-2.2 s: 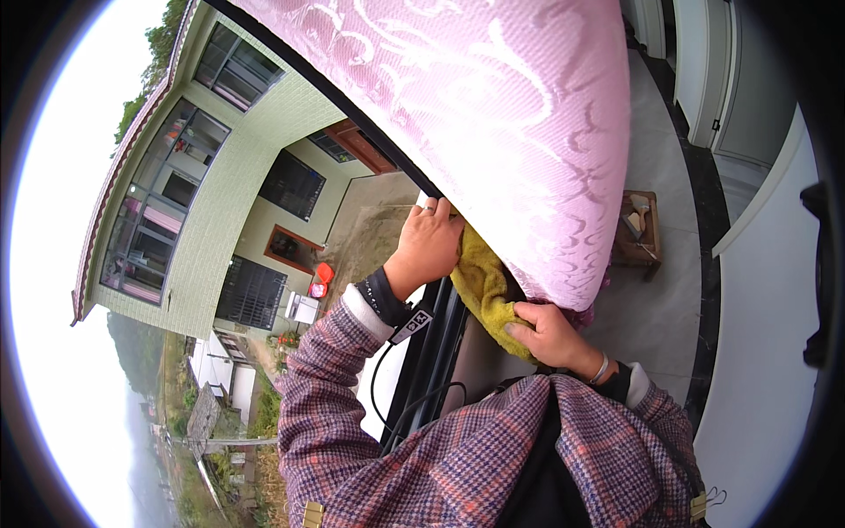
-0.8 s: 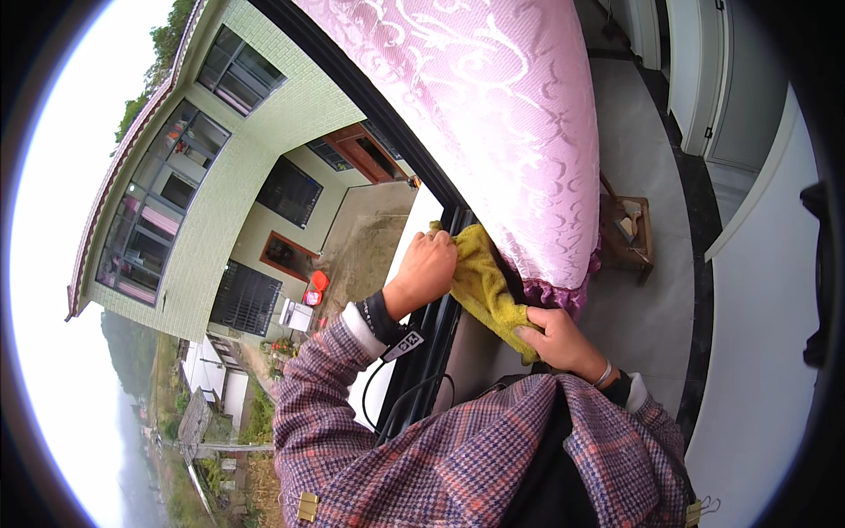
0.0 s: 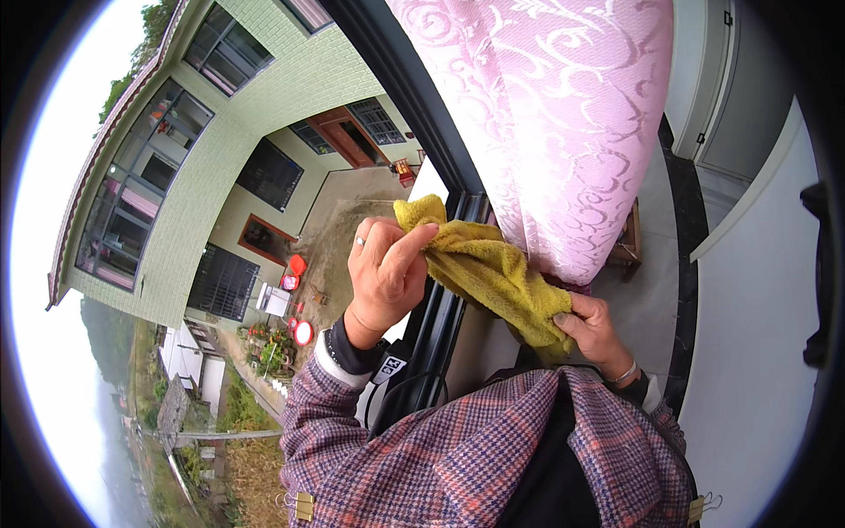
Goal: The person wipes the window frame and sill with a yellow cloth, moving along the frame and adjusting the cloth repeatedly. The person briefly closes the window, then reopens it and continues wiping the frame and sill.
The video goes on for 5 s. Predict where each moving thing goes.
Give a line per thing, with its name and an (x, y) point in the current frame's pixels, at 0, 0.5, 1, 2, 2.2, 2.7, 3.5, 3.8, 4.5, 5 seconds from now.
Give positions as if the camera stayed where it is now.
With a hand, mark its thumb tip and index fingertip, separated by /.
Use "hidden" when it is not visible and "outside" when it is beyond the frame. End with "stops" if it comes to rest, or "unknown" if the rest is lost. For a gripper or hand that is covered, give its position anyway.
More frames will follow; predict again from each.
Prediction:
yellow cloth: (488, 273) (486, 278) (493, 270) (503, 257) (497, 260) (490, 267) (490, 270) (494, 272) (483, 265) (549, 332)
left hand: (410, 250)/(430, 225) (439, 277)/(443, 271) (459, 225)/(456, 225) (457, 214)/(456, 212) (459, 213)/(458, 206) (445, 244)/(450, 239) (457, 218)/(453, 212) (451, 231)/(449, 224) (440, 233)/(446, 226) (491, 308)/(513, 295)
right hand: (556, 316)/(542, 303) (526, 323)/(519, 317) (517, 316)/(509, 306) (535, 297)/(530, 291) (520, 301)/(520, 301) (521, 301)/(521, 302) (515, 313)/(521, 315) (530, 309)/(541, 314) (521, 314)/(530, 317) (590, 329)/(587, 333)

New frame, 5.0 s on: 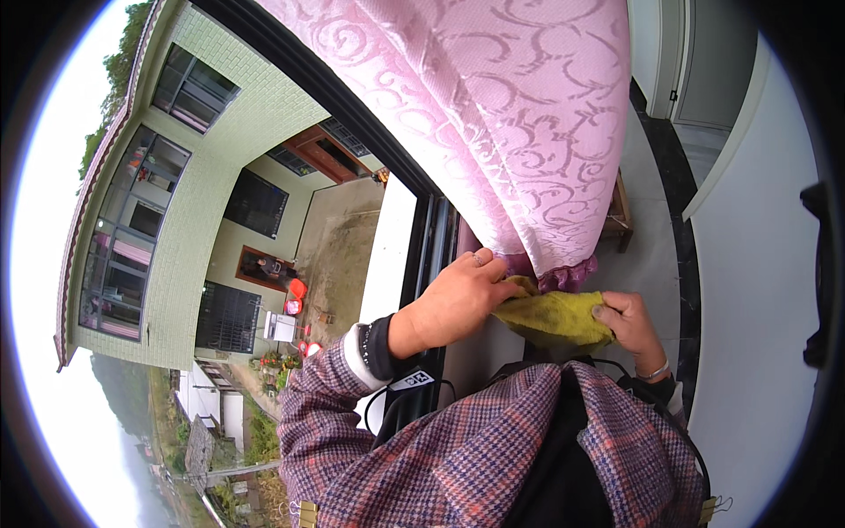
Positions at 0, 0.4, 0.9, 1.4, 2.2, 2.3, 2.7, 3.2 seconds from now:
yellow cloth: (552, 317) (547, 319) (478, 269) (478, 268) (467, 252) (470, 255) (472, 257) (473, 266)
left hand: (491, 302)/(510, 287) (481, 284)/(493, 276) (413, 250)/(429, 241) (437, 252)/(438, 240) (434, 221)/(439, 216) (437, 237)/(445, 228) (441, 225)/(450, 202) (437, 251)/(448, 236)
right hand: (593, 307)/(591, 311) (596, 309)/(584, 310) (521, 307)/(515, 306) (517, 295)/(508, 285) (480, 265)/(482, 264) (489, 271)/(489, 271) (497, 280)/(495, 277) (499, 281)/(495, 280)

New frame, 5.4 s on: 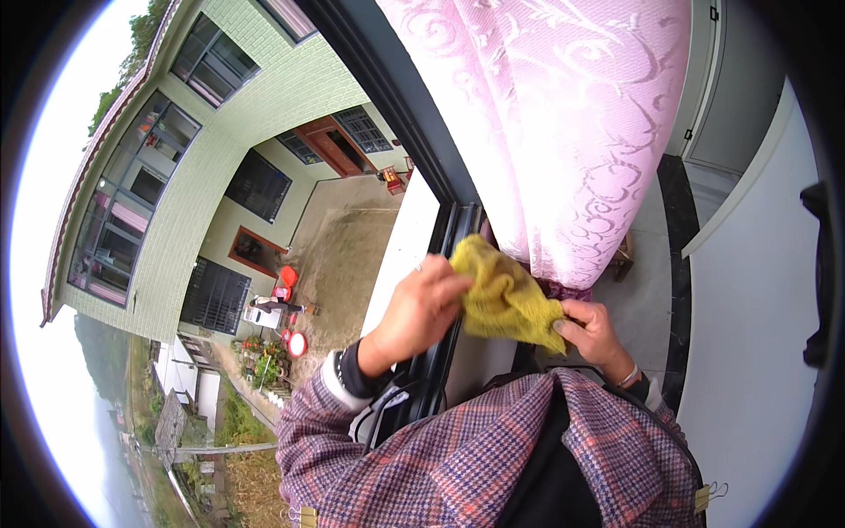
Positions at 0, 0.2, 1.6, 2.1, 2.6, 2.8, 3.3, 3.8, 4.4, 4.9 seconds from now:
yellow cloth: (504, 297) (517, 338) (507, 365) (479, 294) (493, 292) (494, 294) (490, 288) (488, 275) stops
left hand: (453, 301)/(467, 282) (445, 328)/(472, 303) (470, 339)/(477, 348) (427, 257)/(428, 243) (455, 291)/(454, 288) (457, 280)/(456, 272) (460, 274)/(470, 238) (468, 241)/(473, 216) (463, 246)/(470, 221) (461, 235)/(468, 221)
right hand: (552, 320)/(546, 312) (559, 335)/(547, 327) (564, 339)/(543, 338) (532, 294)/(523, 291) (540, 287)/(532, 284) (542, 288)/(534, 285) (527, 298)/(524, 289) (517, 285)/(513, 274) (522, 291)/(517, 281) (513, 283)/(508, 272)

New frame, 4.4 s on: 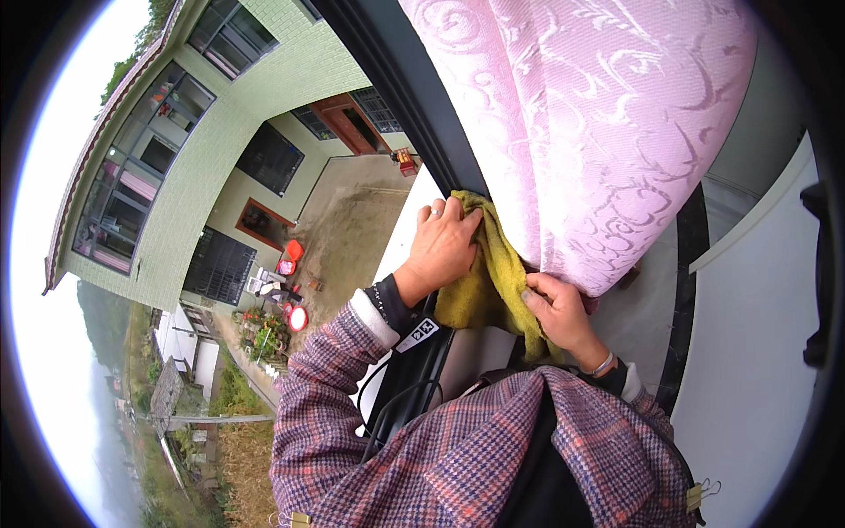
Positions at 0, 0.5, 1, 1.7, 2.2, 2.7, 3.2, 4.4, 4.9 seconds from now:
yellow cloth: (492, 275) (488, 273) (485, 278) (486, 285) (554, 350) (559, 337) (555, 357) (521, 263) (532, 274)
left hand: (468, 243)/(477, 217) (467, 230)/(475, 216) (464, 238)/(467, 217) (454, 249)/(456, 247) (503, 333)/(524, 318) (495, 338)/(507, 309) (516, 368)/(549, 324) (477, 230)/(475, 195) (482, 235)/(485, 208)
right hand: (524, 296)/(520, 285) (515, 288)/(512, 275) (516, 290)/(513, 277) (519, 306)/(515, 295) (584, 331)/(574, 326) (615, 309)/(597, 304) (582, 316)/(558, 323) (564, 264)/(555, 262) (562, 262)/(553, 260)

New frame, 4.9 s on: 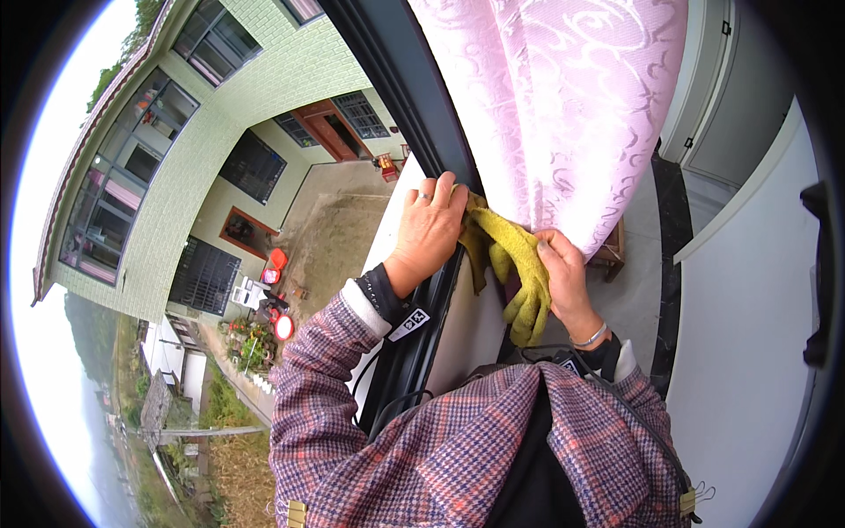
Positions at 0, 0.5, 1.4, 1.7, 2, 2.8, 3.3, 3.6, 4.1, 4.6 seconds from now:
yellow cloth: (508, 259) (511, 258) (511, 260) (511, 261) (518, 260) (551, 337) (502, 315) (505, 327) (442, 340) (464, 272)
left hand: (458, 223)/(459, 195) (454, 239)/(461, 230) (463, 236)/(458, 228) (456, 238)/(456, 237) (452, 237)/(452, 230) (502, 334)/(526, 284) (469, 279)/(488, 291) (457, 343)/(470, 304) (374, 320)/(403, 305) (457, 267)/(462, 234)
right hand: (538, 245)/(529, 244) (547, 237)/(536, 233) (535, 227)/(524, 227) (539, 231)/(528, 230) (555, 241)/(545, 241) (569, 308)/(560, 309) (560, 333)/(547, 291) (577, 289)/(572, 283) (534, 312)/(519, 304) (490, 161)/(492, 140)

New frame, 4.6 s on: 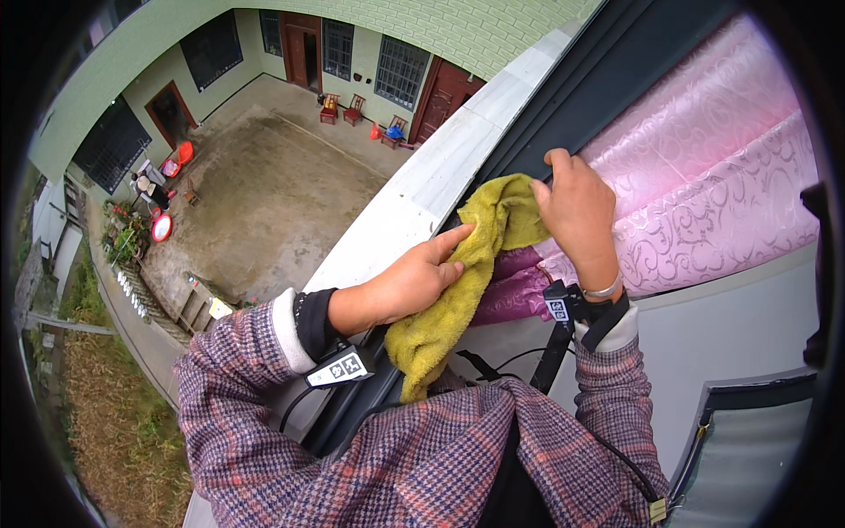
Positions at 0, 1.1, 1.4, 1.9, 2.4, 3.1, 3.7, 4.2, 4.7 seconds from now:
yellow cloth: (462, 271) (479, 280) (466, 313) (489, 281) (482, 272) (547, 310) (501, 260) stops
left hand: (466, 266)/(473, 230) (488, 339)/(514, 280) (484, 280)/(498, 235) (488, 354)/(509, 334) (483, 342)/(503, 325) (484, 371)/(522, 371) (483, 317)/(509, 302) (490, 338)/(518, 330) (478, 333)/(503, 320)
right hand: (542, 181)/(557, 166) (483, 261)/(507, 234) (484, 241)/(495, 229) (492, 242)/(503, 217) (492, 241)/(501, 232) (602, 285)/(593, 262) (526, 225)/(536, 188) (513, 232)/(519, 190) (515, 219)/(510, 178)

